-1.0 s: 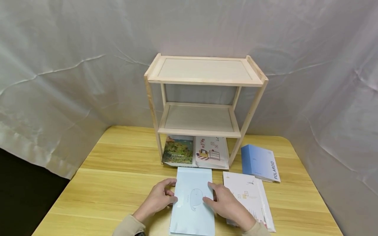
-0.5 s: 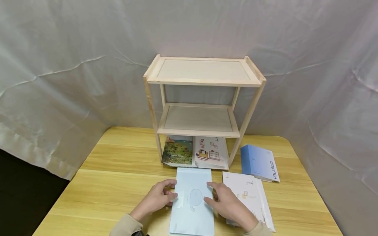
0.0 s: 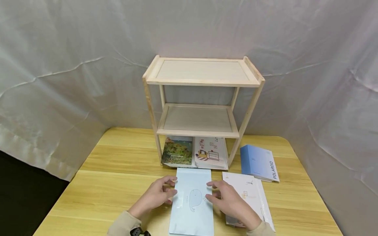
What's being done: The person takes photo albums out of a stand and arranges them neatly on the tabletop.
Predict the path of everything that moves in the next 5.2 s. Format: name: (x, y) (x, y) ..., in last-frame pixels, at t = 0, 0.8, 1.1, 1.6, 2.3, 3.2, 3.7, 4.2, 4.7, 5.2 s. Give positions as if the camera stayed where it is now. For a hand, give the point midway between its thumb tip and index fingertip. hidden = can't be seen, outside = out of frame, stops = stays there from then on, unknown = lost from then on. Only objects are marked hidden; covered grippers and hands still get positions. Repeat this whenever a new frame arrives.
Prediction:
left hand: (179, 185) (184, 172) (187, 165) (192, 155) (197, 148) (202, 145) stops
right hand: (207, 191) (211, 178) (214, 173) (217, 166) (217, 161) (213, 158) (213, 156) stops

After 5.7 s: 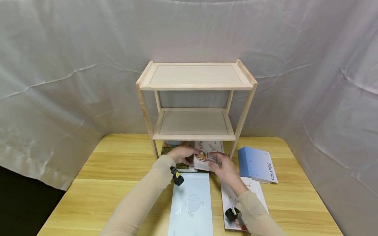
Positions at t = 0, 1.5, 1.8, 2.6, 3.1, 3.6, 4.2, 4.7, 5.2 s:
pink album with room illustration: (209, 151) (202, 153) (199, 153) (196, 157) (193, 162) (192, 166) (187, 173) (182, 178) (176, 185)
left hand: (198, 147) (189, 145) (187, 145) (185, 149) (182, 154) (181, 161) (175, 169) (168, 174) (162, 179)
right hand: (211, 159) (209, 158) (209, 158) (211, 155) (211, 156) (209, 160) (204, 164) (199, 169) (194, 173)

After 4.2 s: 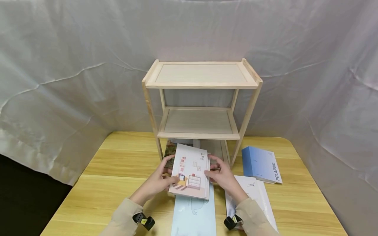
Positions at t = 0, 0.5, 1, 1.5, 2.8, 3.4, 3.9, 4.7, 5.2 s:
pink album with room illustration: (191, 171) (186, 176) (180, 182) (175, 186) (160, 193) (146, 195) (140, 197) stops
left hand: (179, 167) (172, 171) (166, 177) (162, 181) (147, 188) (135, 191) (129, 192) (128, 195) (128, 196)
right hand: (208, 163) (203, 167) (198, 172) (194, 175) (180, 181) (168, 184) (161, 185) (158, 188) (159, 189)

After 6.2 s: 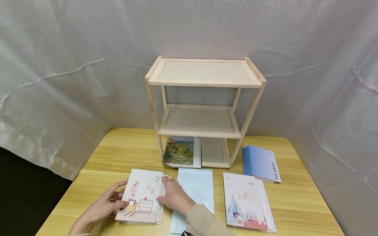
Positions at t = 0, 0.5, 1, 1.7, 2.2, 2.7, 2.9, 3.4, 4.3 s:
pink album with room illustration: (141, 195) (142, 195) (149, 196) stops
left hand: (130, 192) (130, 190) (130, 182) (142, 170) (157, 164) (161, 163) (163, 163) (166, 163) (168, 161)
right hand: (160, 188) (160, 190) (161, 189) (177, 173) (190, 165) (196, 160) (197, 159) (198, 153) (197, 146)

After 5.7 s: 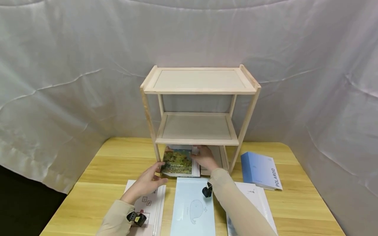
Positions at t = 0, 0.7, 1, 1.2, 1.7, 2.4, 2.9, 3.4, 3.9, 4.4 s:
album with green landscape painting: (181, 161) (181, 161) (180, 161) (180, 161) (181, 161) (183, 161) (186, 161) (188, 161) stops
left hand: (168, 171) (169, 170) (169, 171) (169, 172) (168, 171) (170, 168) (174, 165) stops
right hand: (192, 150) (193, 151) (193, 150) (192, 150) (193, 150) (195, 151) (200, 152) (202, 152) stops

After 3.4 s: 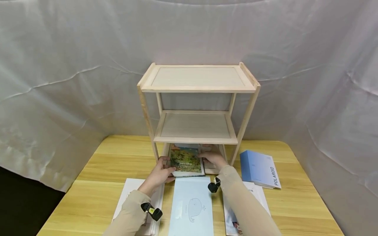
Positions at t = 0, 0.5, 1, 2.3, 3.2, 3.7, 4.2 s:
album with green landscape painting: (187, 160) (188, 160) (188, 161) (183, 170) (176, 178) (172, 182) (167, 185)
left hand: (174, 163) (174, 163) (174, 164) (166, 177) (158, 184) (153, 191) (148, 193)
right hand: (201, 150) (202, 150) (202, 151) (199, 159) (195, 165) (192, 170) (188, 174)

